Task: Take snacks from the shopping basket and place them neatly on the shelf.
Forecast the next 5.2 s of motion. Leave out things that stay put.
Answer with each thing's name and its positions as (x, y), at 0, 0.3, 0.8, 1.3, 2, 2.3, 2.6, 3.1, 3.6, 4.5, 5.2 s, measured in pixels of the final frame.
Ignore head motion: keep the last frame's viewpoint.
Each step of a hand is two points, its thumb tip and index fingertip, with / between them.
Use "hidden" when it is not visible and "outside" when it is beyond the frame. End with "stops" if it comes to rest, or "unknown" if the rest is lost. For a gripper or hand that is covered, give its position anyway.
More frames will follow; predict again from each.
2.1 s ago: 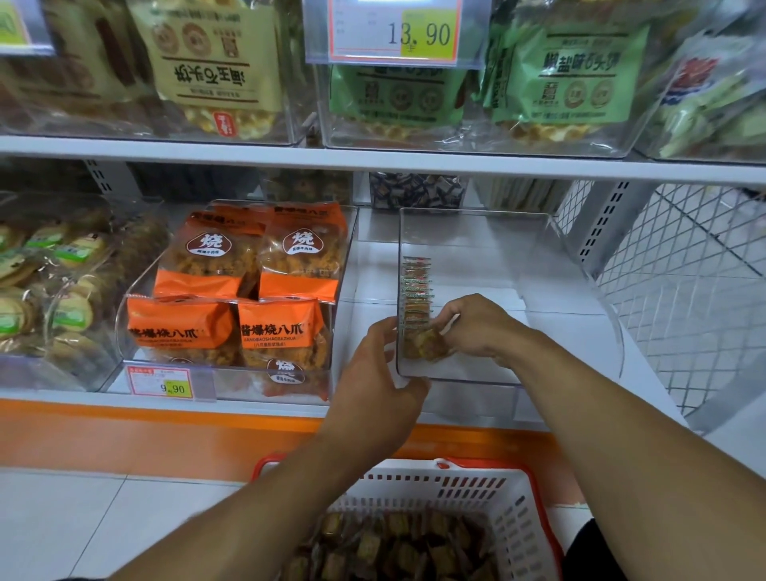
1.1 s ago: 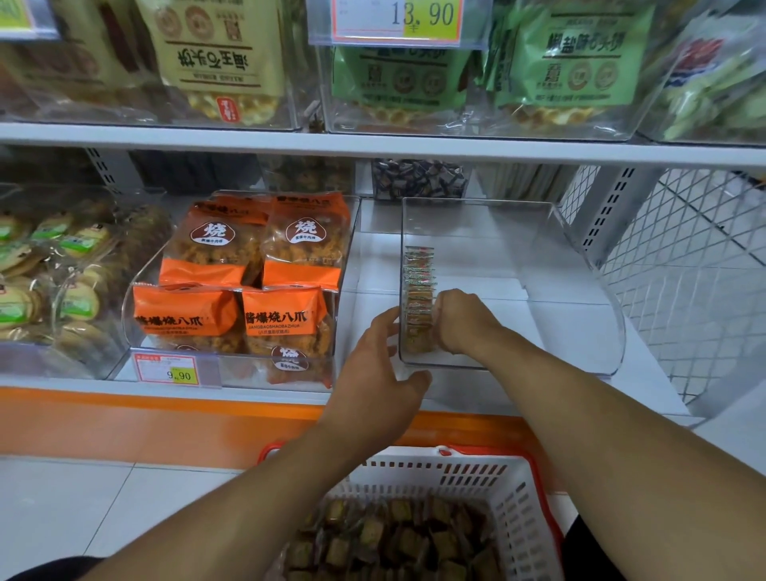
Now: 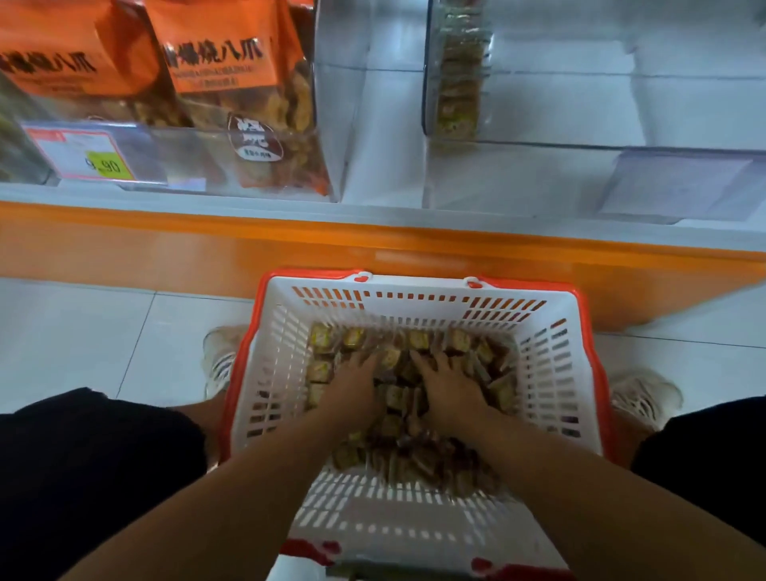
small wrapped brown snack: hidden hidden hidden (401, 308) hidden hidden hidden hidden outside outside (469, 101)
small wrapped brown snack: hidden hidden hidden hidden hidden (425, 150) (422, 55) (349, 60) (338, 22) (357, 67) (383, 74)
pair of wrapped brown snacks: hidden hidden (401, 393) (396, 350) (383, 173) (409, 188) (374, 141) (346, 149) (330, 118) (344, 151) (371, 150)
left hand: (379, 396)/(382, 345) (375, 408)/(402, 352) (398, 409)/(401, 389) (388, 329)/(426, 307) outside/(483, 42) (428, 86)/(483, 92) outside/(457, 9) (375, 37)/(379, 40) outside/(352, 2) (358, 43)/(361, 50) (398, 20)/(400, 56)
right hand: (419, 418)/(413, 347) (408, 419)/(401, 367) (404, 408)/(407, 386) (380, 315)/(401, 296) (314, 27)/outside outside unknown

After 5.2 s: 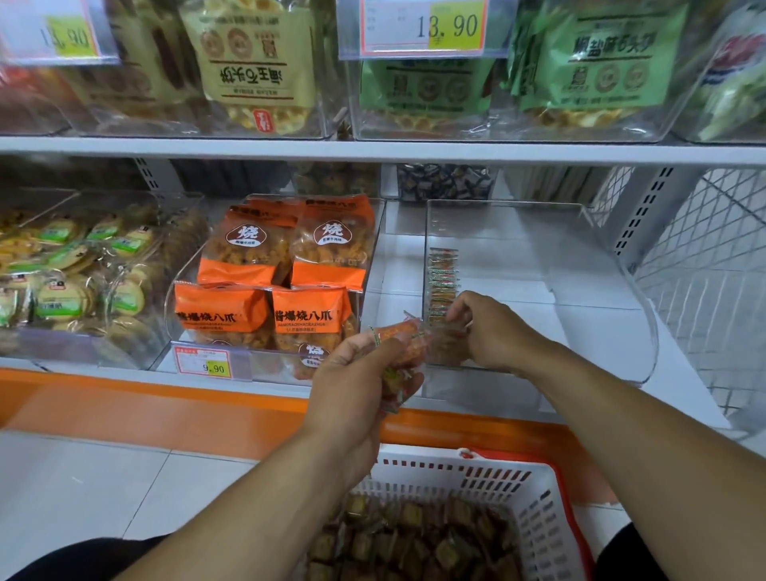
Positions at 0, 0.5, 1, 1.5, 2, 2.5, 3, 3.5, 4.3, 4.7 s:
small wrapped brown snack: (448, 344) (441, 363) (441, 363) (441, 363) (441, 363) hidden hidden hidden hidden hidden
small wrapped brown snack: (401, 343) (399, 339) (458, 324) (439, 314) (481, 309) (447, 366) (445, 374) (443, 386) stops
pair of wrapped brown snacks: (395, 383) (386, 384) (405, 397) (403, 382) (394, 388) (405, 395) (389, 367) (394, 357) (402, 357) (408, 377)
left hand: (410, 334)/(409, 331) (401, 334)/(407, 329) (409, 322)/(434, 346) (421, 341)/(439, 331) (409, 358)/(414, 333) (418, 357)/(417, 340) (372, 332)/(417, 329) (389, 320)/(410, 326) (345, 316)/(366, 284) (382, 322)/(379, 290)
right hand: (462, 345)/(449, 321) (444, 305)/(449, 305) (436, 349)/(429, 308) (442, 329)/(451, 279) (471, 339)/(461, 290) (456, 365)/(439, 346) (389, 384)/(377, 338) (429, 330)/(421, 301) (423, 362)/(410, 327) (411, 387)/(389, 353)

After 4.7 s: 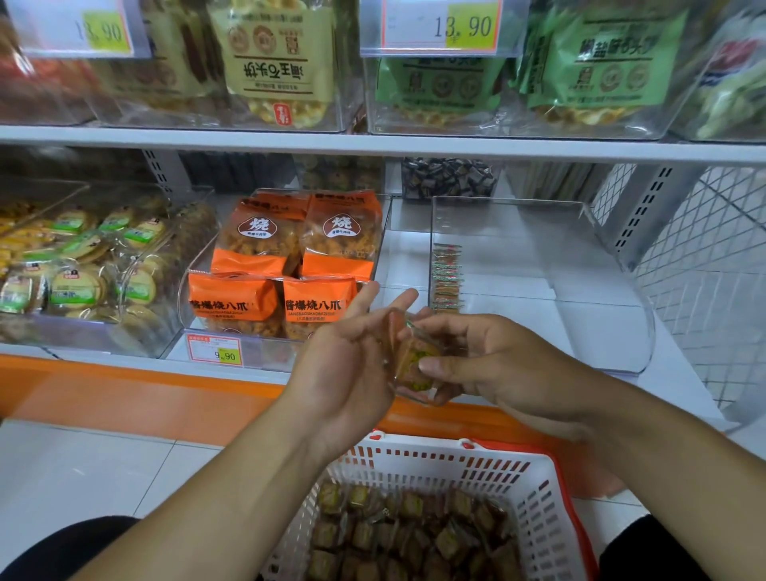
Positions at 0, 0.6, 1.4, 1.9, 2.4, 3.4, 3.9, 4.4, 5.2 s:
pair of wrapped brown snacks: (416, 362) (431, 349) (450, 355) (462, 321) (459, 308) (463, 295) (450, 322) (450, 328) (450, 329)
left hand: (392, 309)/(387, 279) (429, 352)/(395, 290) (426, 359)/(434, 317) (449, 358)/(431, 316) (453, 365)/(433, 322) (456, 369)/(439, 326) (457, 370)/(440, 329) stops
right hand: (420, 370)/(399, 338) (473, 373)/(449, 349) (458, 374)/(433, 304) (463, 332)/(458, 304) (451, 323)/(450, 292) (457, 286)/(464, 283) (438, 310)/(443, 317) (435, 305)/(445, 319) (429, 317)/(446, 320)

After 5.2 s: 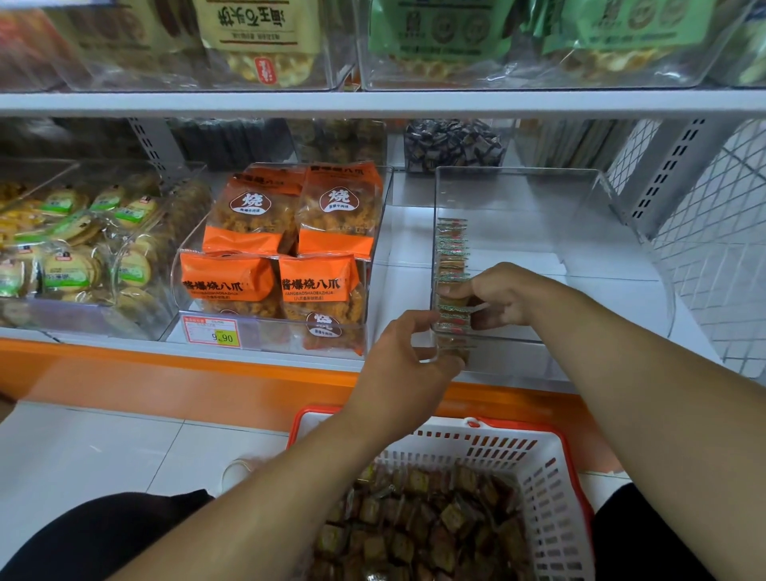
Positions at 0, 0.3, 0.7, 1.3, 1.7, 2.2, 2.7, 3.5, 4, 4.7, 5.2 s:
bunch of wrapped brown snacks: hidden hidden hidden hidden hidden hidden hidden (435, 525) (468, 381) (483, 420) (492, 320)
bunch of wrapped brown snacks: hidden hidden hidden hidden hidden hidden hidden (388, 523) (401, 369) (415, 373) (405, 334)
left hand: (458, 352)/(445, 311) (455, 353)/(443, 313) (460, 356)/(447, 315) (461, 358)/(448, 314) (467, 369)/(446, 324) (372, 578)/(376, 547) outside/(412, 550) (392, 531)/(388, 514) (424, 375)/(438, 353) (435, 325)/(449, 356) (410, 309)/(426, 315)
right hand: (433, 296)/(451, 299) (432, 271)/(457, 299) (444, 304)/(462, 304) (449, 288)/(452, 301) (476, 267)/(473, 254) (476, 563)/(454, 528) outside/(416, 547) (441, 551)/(432, 532) (439, 394)/(430, 346) (486, 457)/(452, 390) (500, 311)/(470, 291)

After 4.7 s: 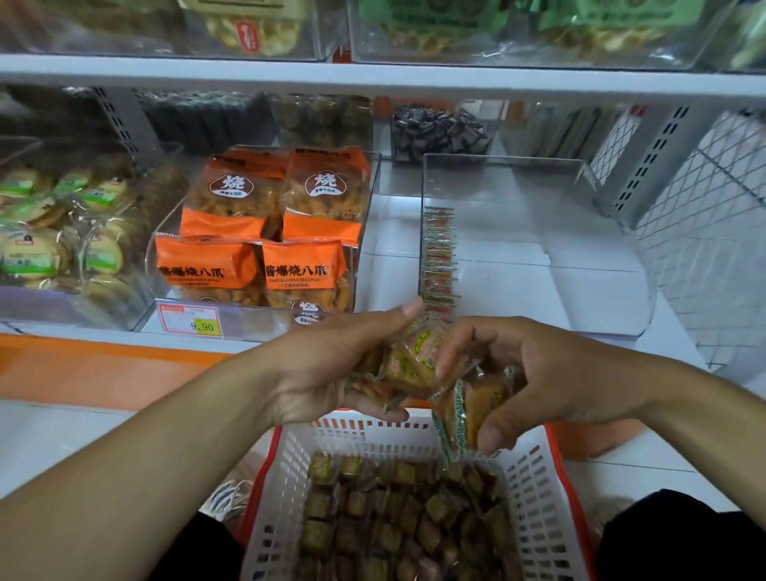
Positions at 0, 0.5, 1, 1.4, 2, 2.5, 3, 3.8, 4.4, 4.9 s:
bunch of wrapped brown snacks: (475, 405) (485, 304) (480, 325) (492, 334) (487, 325) (513, 317) (517, 303) (540, 330) (530, 302) (519, 409)
bunch of wrapped brown snacks: (405, 359) (395, 321) (405, 334) (412, 342) (421, 347) (420, 322) (424, 323) (439, 353) (442, 340) (444, 427)
left hand: (426, 310)/(439, 343) (400, 294)/(415, 302) (425, 312)/(404, 305) (435, 325)/(417, 314) (451, 327)/(433, 317) (451, 319)/(430, 293) (455, 319)/(434, 296) (451, 395)/(457, 337) (448, 365)/(462, 327) (443, 439)/(470, 398)
right hand: (477, 442)/(443, 375) (492, 295)/(461, 276) (481, 315)/(454, 304) (475, 338)/(465, 305) (481, 314)/(469, 302) (504, 306)/(471, 313) (518, 310)/(497, 306) (547, 345)/(489, 340) (536, 322)/(492, 291) (531, 435)/(467, 368)

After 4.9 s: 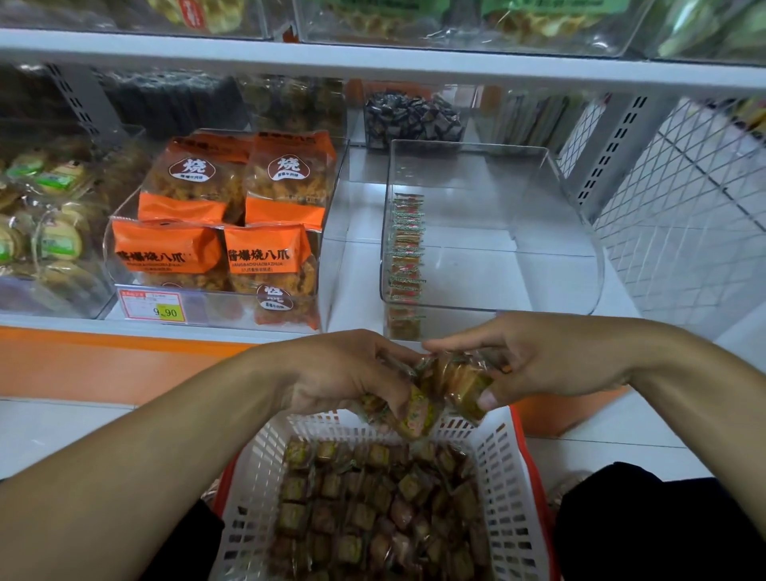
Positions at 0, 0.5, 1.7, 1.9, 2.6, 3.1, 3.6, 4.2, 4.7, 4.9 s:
bunch of wrapped brown snacks: (464, 381) (497, 235) (424, 189) stops
bunch of wrapped brown snacks: (403, 404) (421, 291) (437, 278) (417, 257) (410, 253) (406, 256) (417, 237) (390, 283) (400, 275) (444, 233)
left hand: (401, 414)/(430, 376) (427, 297)/(437, 250) (456, 276)/(440, 243) (447, 256)/(423, 221) (382, 266)/(396, 224) (396, 246)/(392, 206) (380, 239)/(375, 213) (352, 211)/(403, 212) (361, 199)/(401, 189) (416, 237)/(386, 193)
right hand: (483, 408)/(426, 348) (502, 282)/(485, 222) (449, 210)/(454, 191) (442, 161)/(430, 214) (451, 259)/(434, 218) (420, 273)/(403, 254) (435, 245)/(415, 228) (399, 301)/(381, 269) (405, 276)/(374, 268) (434, 246)/(424, 219)

